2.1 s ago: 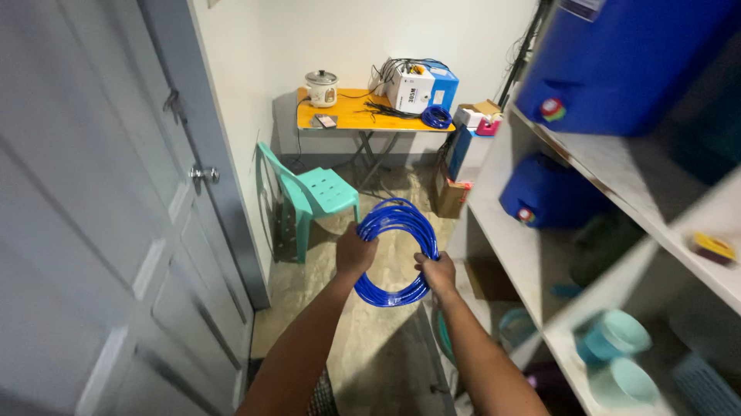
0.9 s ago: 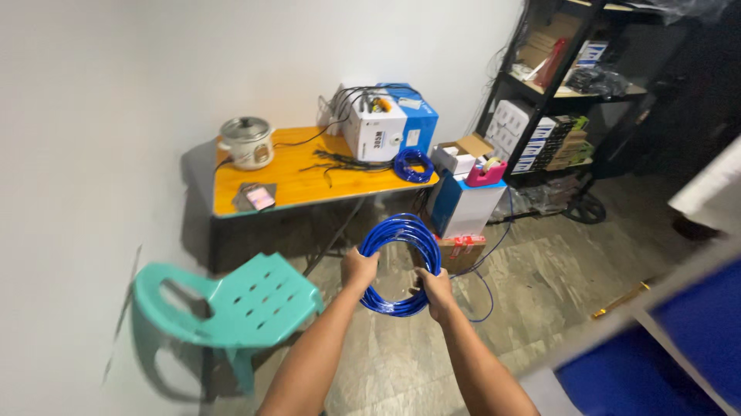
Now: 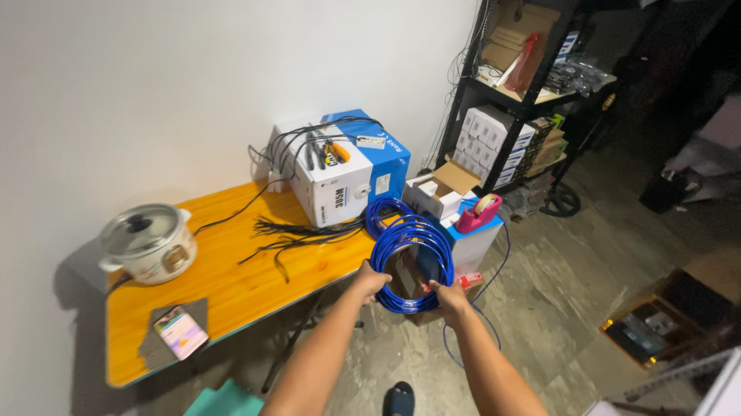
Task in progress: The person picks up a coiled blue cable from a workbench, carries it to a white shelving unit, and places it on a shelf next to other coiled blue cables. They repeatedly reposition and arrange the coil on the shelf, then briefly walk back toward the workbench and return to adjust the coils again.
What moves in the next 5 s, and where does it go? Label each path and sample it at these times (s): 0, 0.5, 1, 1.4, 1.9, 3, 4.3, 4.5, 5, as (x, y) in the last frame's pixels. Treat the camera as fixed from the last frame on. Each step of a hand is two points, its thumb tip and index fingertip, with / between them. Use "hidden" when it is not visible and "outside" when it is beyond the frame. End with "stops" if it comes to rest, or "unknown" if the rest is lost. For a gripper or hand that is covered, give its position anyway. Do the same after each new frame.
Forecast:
coiled blue cable: (412, 265) (405, 211) (389, 197) (386, 198) (384, 204) (385, 196) (396, 223) stops
left hand: (391, 275)/(377, 264) (391, 232)/(379, 223) (378, 220)/(362, 208) (380, 248)/(373, 218) (370, 244)/(372, 229) (384, 235)/(387, 214) (576, 388)/(612, 368) outside/(645, 406) outside
right hand: (429, 277)/(430, 274) (416, 239)/(412, 238) (396, 232)/(405, 227) (377, 247)/(403, 225) (384, 248)/(397, 234) (400, 244)/(402, 238) (578, 384)/(621, 367) outside/(656, 409) outside

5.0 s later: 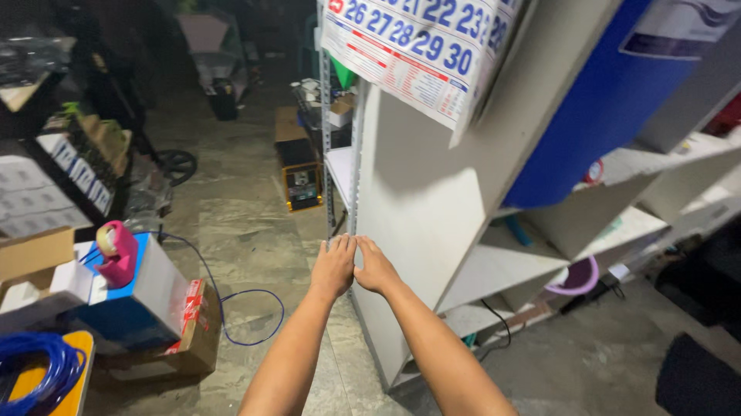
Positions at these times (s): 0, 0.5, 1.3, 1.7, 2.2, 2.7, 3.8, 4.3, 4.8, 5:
left hand: (348, 264)/(352, 237) (382, 297)/(393, 278) outside/(587, 408) outside outside outside outside outside outside outside
right hand: (353, 263)/(356, 234) (389, 297)/(398, 271) outside/(602, 401) outside outside outside outside unknown

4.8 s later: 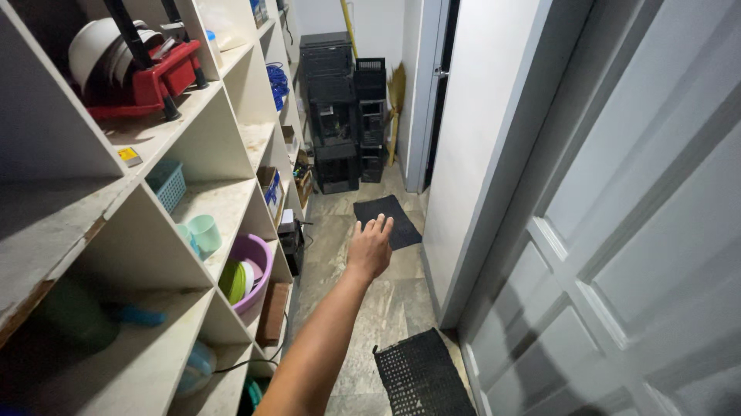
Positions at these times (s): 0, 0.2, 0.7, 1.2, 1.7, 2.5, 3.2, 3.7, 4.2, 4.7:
coiled blue cable: hidden hidden hidden hidden hidden (257, 72) (257, 72) (257, 72) (247, 87) (245, 90)
left hand: (386, 244)/(389, 217) (381, 235)/(384, 208) (358, 206)/(364, 175) (351, 150)/(353, 151) (367, 120)/(366, 120) (339, 94)/(340, 87) (324, 82)/(321, 77) (277, 80)/(269, 72) (236, 104)/(232, 113) (237, 106)/(219, 104)
right hand: (438, 410)/(449, 413) (435, 382)/(446, 385) (368, 205)/(376, 180) (348, 145)/(343, 134) (367, 113)/(359, 104) (342, 86)/(342, 82) (323, 80)/(325, 84) (277, 78)/(279, 83) (242, 88)/(236, 78) (244, 100)/(233, 85)

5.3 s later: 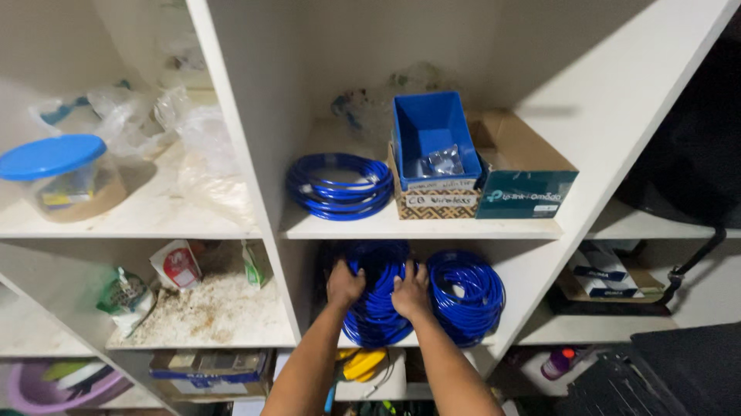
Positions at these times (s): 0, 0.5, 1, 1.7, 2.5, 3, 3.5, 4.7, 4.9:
coiled blue cable: (376, 275) (404, 288) (421, 301) (418, 290) (463, 302) (461, 266) (466, 274) stops
left hand: (362, 268)/(343, 253) (389, 268)/(389, 258) (414, 346)/(441, 320) (368, 260)/(384, 262) (441, 283)/(417, 263) (429, 256)/(415, 262) (427, 259)/(422, 251) (380, 291)/(369, 269) (368, 285)/(365, 268)
right hand: (394, 273)/(413, 245) (442, 243)/(438, 258) (461, 253)/(426, 279) (441, 278)/(442, 277) (475, 284)/(483, 283) (483, 259)/(511, 248) (437, 291)/(444, 267) (421, 296)/(425, 264) (415, 266)/(429, 246)

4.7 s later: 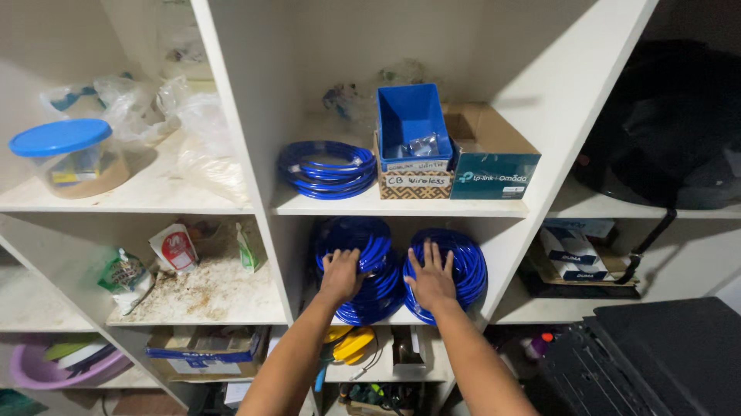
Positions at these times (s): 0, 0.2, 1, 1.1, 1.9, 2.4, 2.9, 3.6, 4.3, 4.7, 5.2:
coiled blue cable: (353, 245) (348, 242) (364, 270) (364, 270) (360, 275) (390, 260) (436, 250) (439, 252) stops
left hand: (369, 274)/(359, 253) (357, 267)/(354, 251) (351, 263)/(351, 264) (347, 262)/(344, 262) (343, 260)/(337, 260) (366, 252)/(360, 256) (425, 252)/(409, 261) (438, 268)/(402, 244) (372, 281)/(358, 248) (369, 292)/(367, 264) (363, 256)/(348, 250)
right hand: (407, 279)/(412, 249) (401, 249)/(415, 231) (384, 260)/(387, 263) (378, 265)/(388, 255) (381, 256)/(403, 243) (409, 249)/(414, 255) (456, 237)/(476, 222) (440, 256)/(457, 233) (449, 245)/(460, 234) (413, 256)/(416, 241) (371, 268)/(402, 235)

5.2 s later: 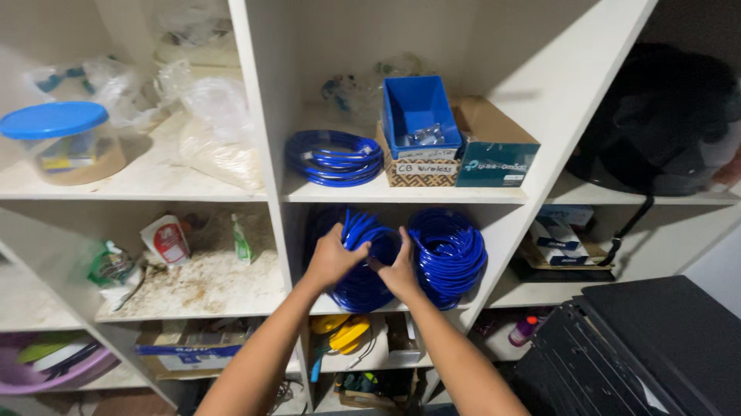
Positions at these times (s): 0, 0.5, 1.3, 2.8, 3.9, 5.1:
coiled blue cable: (366, 248) (357, 275) (348, 264) (446, 237) stops
coiled blue cable: hidden hidden hidden (359, 256) (359, 256) (347, 243)
left hand: (366, 247)/(351, 241) (339, 244)/(337, 250) (322, 254)/(322, 255) (430, 223)/(407, 222) (427, 227)/(421, 212) (350, 275)/(351, 258)
right hand: (371, 259)/(401, 227) (373, 255)/(375, 258) (402, 247)/(391, 241) (468, 219)/(481, 203) (439, 236)/(456, 218) (392, 233)/(392, 231)

